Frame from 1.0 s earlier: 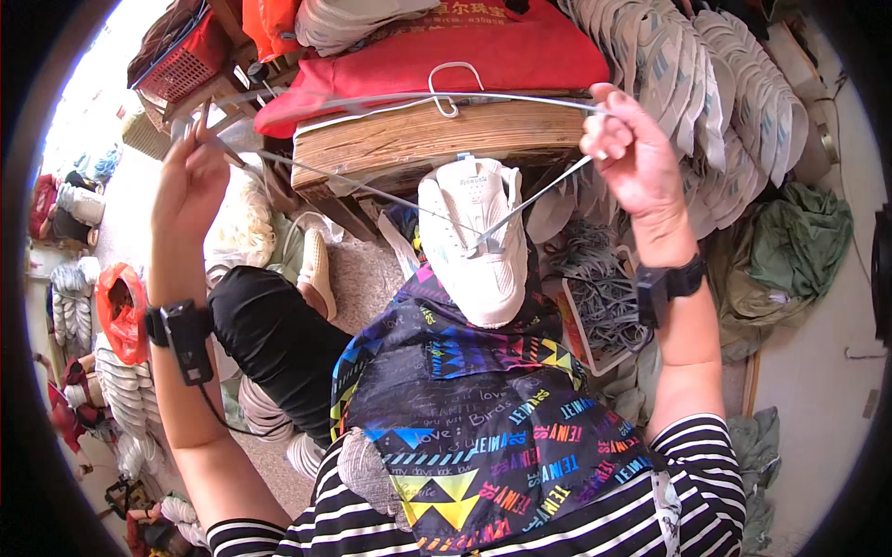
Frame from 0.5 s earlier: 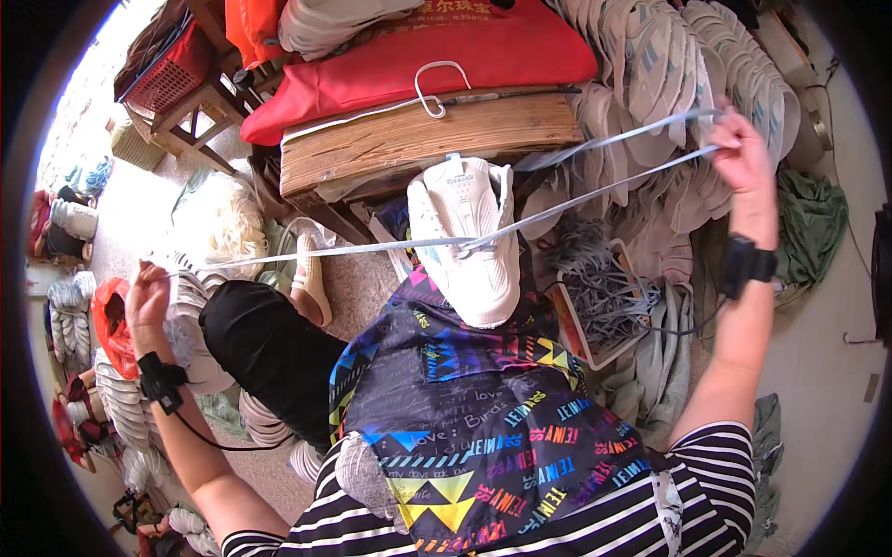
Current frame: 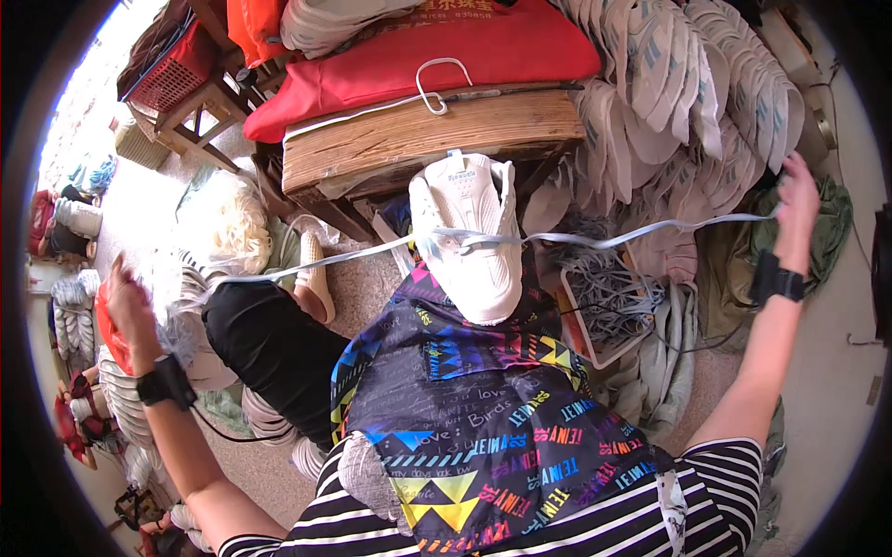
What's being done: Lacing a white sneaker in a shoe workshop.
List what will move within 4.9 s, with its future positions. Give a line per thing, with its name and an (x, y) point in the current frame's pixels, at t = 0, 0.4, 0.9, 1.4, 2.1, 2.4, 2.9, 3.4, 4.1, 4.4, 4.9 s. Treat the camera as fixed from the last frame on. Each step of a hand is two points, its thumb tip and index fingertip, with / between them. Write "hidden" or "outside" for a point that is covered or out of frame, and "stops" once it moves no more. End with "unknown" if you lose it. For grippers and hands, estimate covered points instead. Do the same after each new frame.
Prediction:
grey-blue shoelace: (471, 240) (471, 244) (480, 244) (480, 245) (475, 246) (473, 244) (476, 244) (483, 239) (526, 196) (470, 240) (465, 240)
left hand: (129, 268)/(132, 253) (408, 224)/(422, 228) (439, 253)/(444, 265) (442, 252)/(434, 240) (444, 247)/(437, 239) (456, 227)/(446, 228) (446, 206)/(450, 215) (466, 202)/(473, 200) (494, 194)/(502, 243) (409, 90)/(441, 151) (436, 255)/(411, 262)
right hand: (791, 158)/(788, 148) (532, 203)/(527, 188) (516, 238)/(517, 243) (509, 229)/(519, 234) (510, 237)/(504, 216) (502, 245)/(505, 226) (508, 240)/(508, 233) (462, 169)/(463, 172) unknown

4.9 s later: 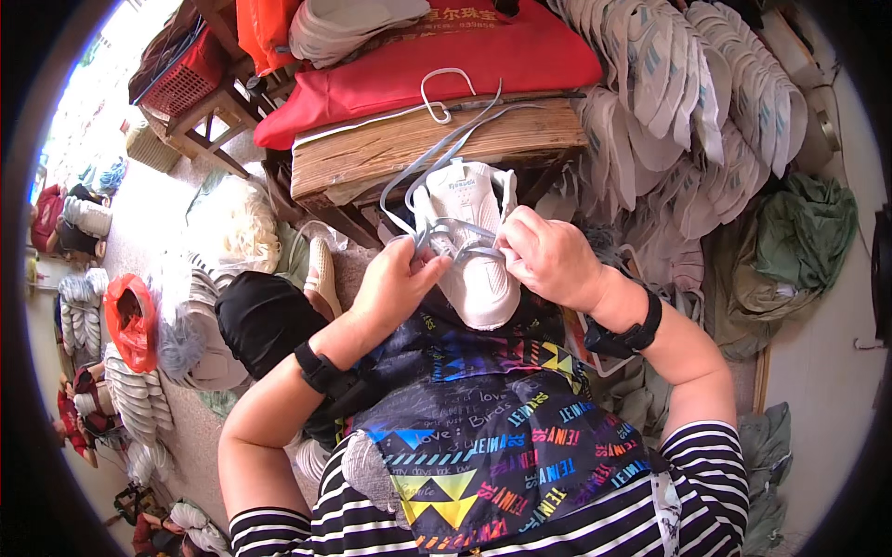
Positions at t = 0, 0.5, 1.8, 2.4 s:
grey-blue shoelace: (471, 245) (463, 248) (451, 222) (472, 231)
left hand: (443, 259)/(419, 266) (417, 251)/(400, 266) (366, 12)/(469, 35) (197, 232)/(202, 238)
right hand: (514, 256)/(510, 243) (517, 263)/(511, 249) (454, 229)/(443, 227) (614, 121)/(602, 137)

